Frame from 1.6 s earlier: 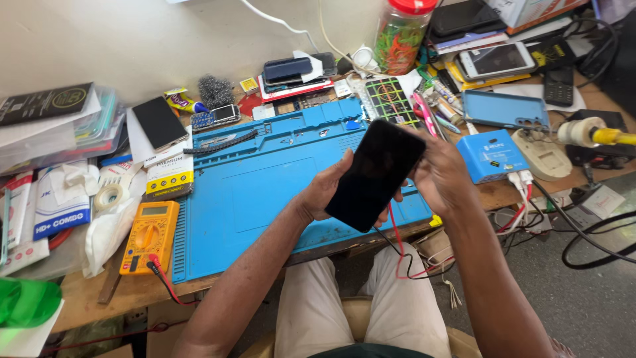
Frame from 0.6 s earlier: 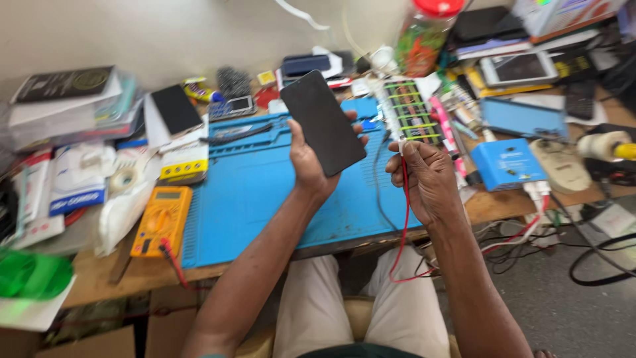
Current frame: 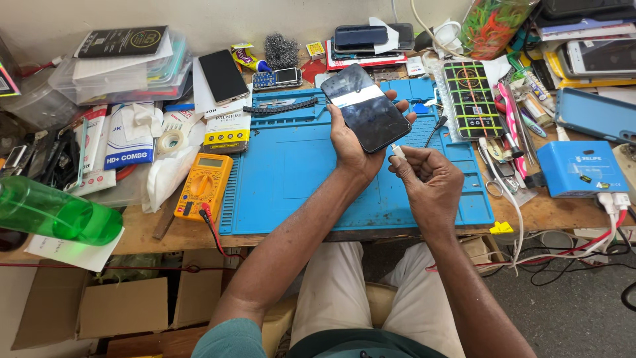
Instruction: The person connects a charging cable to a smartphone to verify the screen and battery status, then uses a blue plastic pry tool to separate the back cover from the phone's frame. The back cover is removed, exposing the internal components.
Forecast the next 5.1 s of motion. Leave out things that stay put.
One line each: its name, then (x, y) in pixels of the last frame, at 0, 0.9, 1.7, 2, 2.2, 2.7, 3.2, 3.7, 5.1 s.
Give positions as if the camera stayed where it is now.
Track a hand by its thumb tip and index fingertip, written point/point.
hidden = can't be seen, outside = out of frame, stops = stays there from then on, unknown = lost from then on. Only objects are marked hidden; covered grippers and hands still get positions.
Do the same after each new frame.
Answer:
black smartphone: (365, 108) (366, 104) (401, 114) (405, 116) (402, 113) (402, 112) (401, 114) (406, 116) (400, 113)
red charging cable with white plug: (399, 155) (400, 157) (402, 232) (402, 233) (402, 231) (400, 236) (400, 235) (403, 236) (405, 232)
left hand: (325, 106)/(378, 86) (329, 105)/(385, 90) (365, 102)/(425, 107) (369, 103)/(429, 108) (365, 102)/(425, 102) (367, 104)/(424, 101) (367, 104)/(425, 97) (371, 104)/(432, 115) (362, 103)/(425, 98)
right hand: (394, 160)/(401, 151) (397, 160)/(399, 153) (453, 168)/(438, 171) (455, 169)/(441, 171) (432, 182)/(424, 184) (405, 184)/(394, 195) (405, 185)/(394, 196) (408, 183)/(396, 196) (422, 181)/(398, 187)

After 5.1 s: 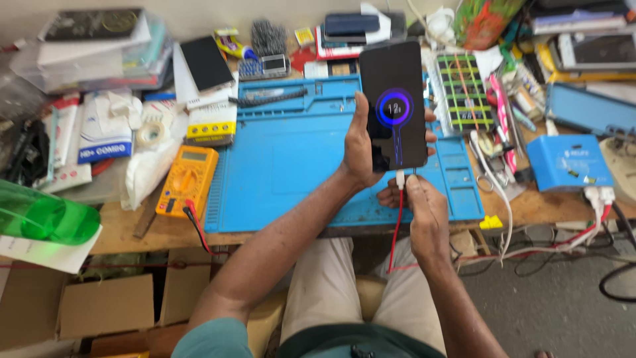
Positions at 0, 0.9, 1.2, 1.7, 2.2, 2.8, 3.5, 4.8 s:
black smartphone: (394, 106) (394, 107) (394, 106) (393, 104) (393, 104) (396, 109) (394, 108) (354, 84)
red charging cable with white plug: (396, 229) (398, 229) (398, 229) (397, 228) (397, 227) (399, 230) (398, 229) (395, 259)
left hand: (354, 95)/(420, 91) (355, 95)/(421, 88) (355, 95)/(420, 88) (357, 97)/(419, 90) (355, 96)/(419, 89) (356, 95)/(424, 88) (356, 96)/(422, 89) (311, 81)/(370, 64)
right hand: (415, 177)/(390, 183) (413, 179)/(390, 183) (414, 177)/(390, 182) (415, 176)/(390, 181) (413, 177)/(390, 181) (415, 178)/(391, 183) (415, 178)/(391, 184) (399, 185)/(386, 204)

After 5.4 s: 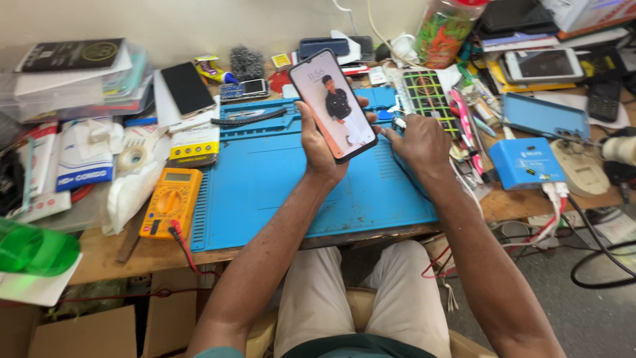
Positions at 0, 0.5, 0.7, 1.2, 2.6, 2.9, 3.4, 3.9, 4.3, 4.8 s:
black smartphone: (333, 105) (324, 106) (332, 108) (334, 112) (350, 108) (363, 116) (364, 116) (362, 115) (363, 113) (357, 114)
red charging cable with white plug: (433, 265) (421, 259) (416, 261) (389, 177) (406, 273) (396, 256) (398, 254) (404, 247) (404, 243) (404, 257)
black charging cable: (407, 174) (410, 207) (402, 215) (367, 161) (380, 218) (378, 229) stops
left hand: (295, 104)/(346, 85) (285, 107)/(331, 84) (291, 106)/(341, 87) (296, 110)/(343, 89) (313, 103)/(369, 94) (327, 105)/(384, 102) (327, 105)/(387, 103) (327, 108)/(385, 103) (326, 104)/(384, 100) (321, 106)/(378, 94)
right hand: (387, 133)/(409, 132) (400, 152)/(393, 144) (385, 165)/(385, 158) (365, 168)/(367, 165) (392, 169)/(391, 176) (386, 182)/(381, 188) (401, 176)/(388, 173) (417, 163)/(409, 155) (421, 173)/(413, 166) (406, 169)/(394, 174)

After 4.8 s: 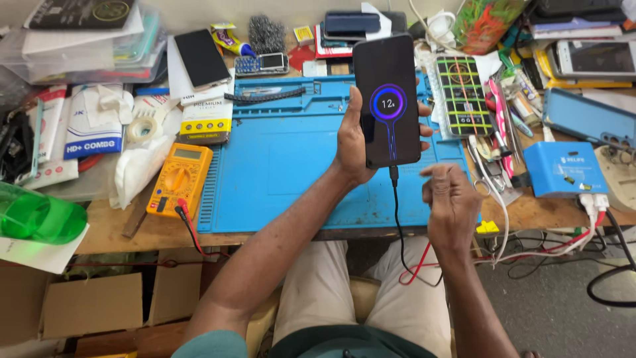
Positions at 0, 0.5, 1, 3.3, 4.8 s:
black smartphone: (387, 101) (383, 99) (357, 96) (340, 99) (420, 122)
red charging cable with white plug: (421, 261) (405, 261) (414, 289) hidden hidden
black charging cable: (399, 227) (402, 223) (471, 273) hidden hidden
left hand: (348, 89)/(413, 81) (345, 87)/(406, 79) (319, 86)/(370, 75) (292, 96)/(348, 80) (416, 115)/(422, 99)
right hand: (434, 167)/(420, 171) (396, 165)/(384, 178) (501, 232)/(491, 221) (506, 231)/(528, 220) (468, 169)/(477, 145)

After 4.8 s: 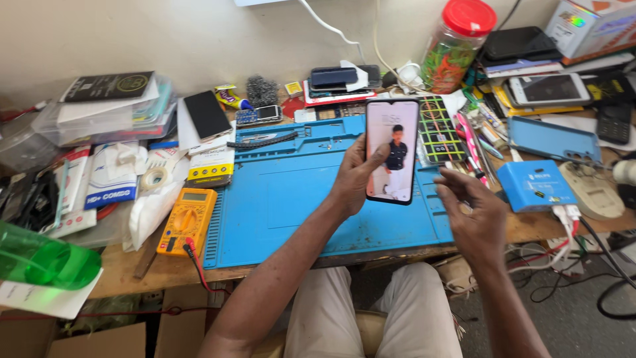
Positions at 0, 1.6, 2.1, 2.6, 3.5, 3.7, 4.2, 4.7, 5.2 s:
black smartphone: (392, 151) (357, 161) (364, 148) (369, 167) (369, 168) (368, 168) (367, 169) stops
metal SIM ejector pin: hidden hidden hidden hidden (381, 156) (382, 157) (379, 138) (415, 117) (396, 133)
left hand: (387, 146)/(392, 132) (359, 153)/(359, 148) (358, 154)/(361, 130) (356, 169)/(361, 156) (366, 167)/(365, 160) (366, 166)/(366, 159) (374, 154)/(369, 141) (367, 134)/(360, 135) (361, 135)/(366, 131)
right hand: (438, 188)/(442, 167) outside unknown

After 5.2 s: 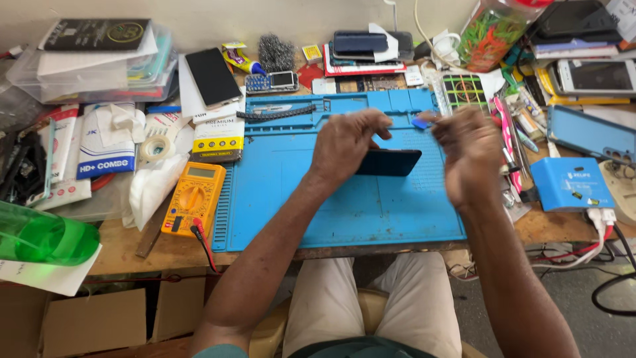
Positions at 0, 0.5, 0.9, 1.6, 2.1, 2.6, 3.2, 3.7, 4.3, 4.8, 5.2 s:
black smartphone: (384, 162) (392, 159) (392, 159) (393, 160) (393, 156) (407, 143) (422, 155) (447, 150) (456, 165) (439, 163) (413, 177)
metal SIM ejector pin: (429, 123) (407, 144) (406, 145) (402, 146) hidden hidden hidden hidden (398, 141) hidden hidden
small SIM card tray: hidden hidden hidden hidden hidden (380, 125) (362, 100) (332, 94) stops
left hand: (387, 122)/(392, 116) (396, 154)/(392, 144) (395, 153)/(391, 146) (394, 155)/(391, 147) (392, 153)/(391, 141) (376, 109)/(375, 110) (367, 107)/(371, 101) (318, 166)/(291, 127) (252, 203)/(224, 172) (304, 174)/(307, 166) (378, 140)/(384, 143)
right hand: (454, 111)/(449, 115) (412, 141)/(413, 133) (411, 141)/(412, 134) (407, 144)/(408, 138) (432, 153)/(431, 146) (418, 142)/(416, 119) (437, 148)/(432, 127) (458, 149)/(463, 123) (461, 141)/(468, 119) (446, 158)/(446, 133) (424, 169)/(416, 148)

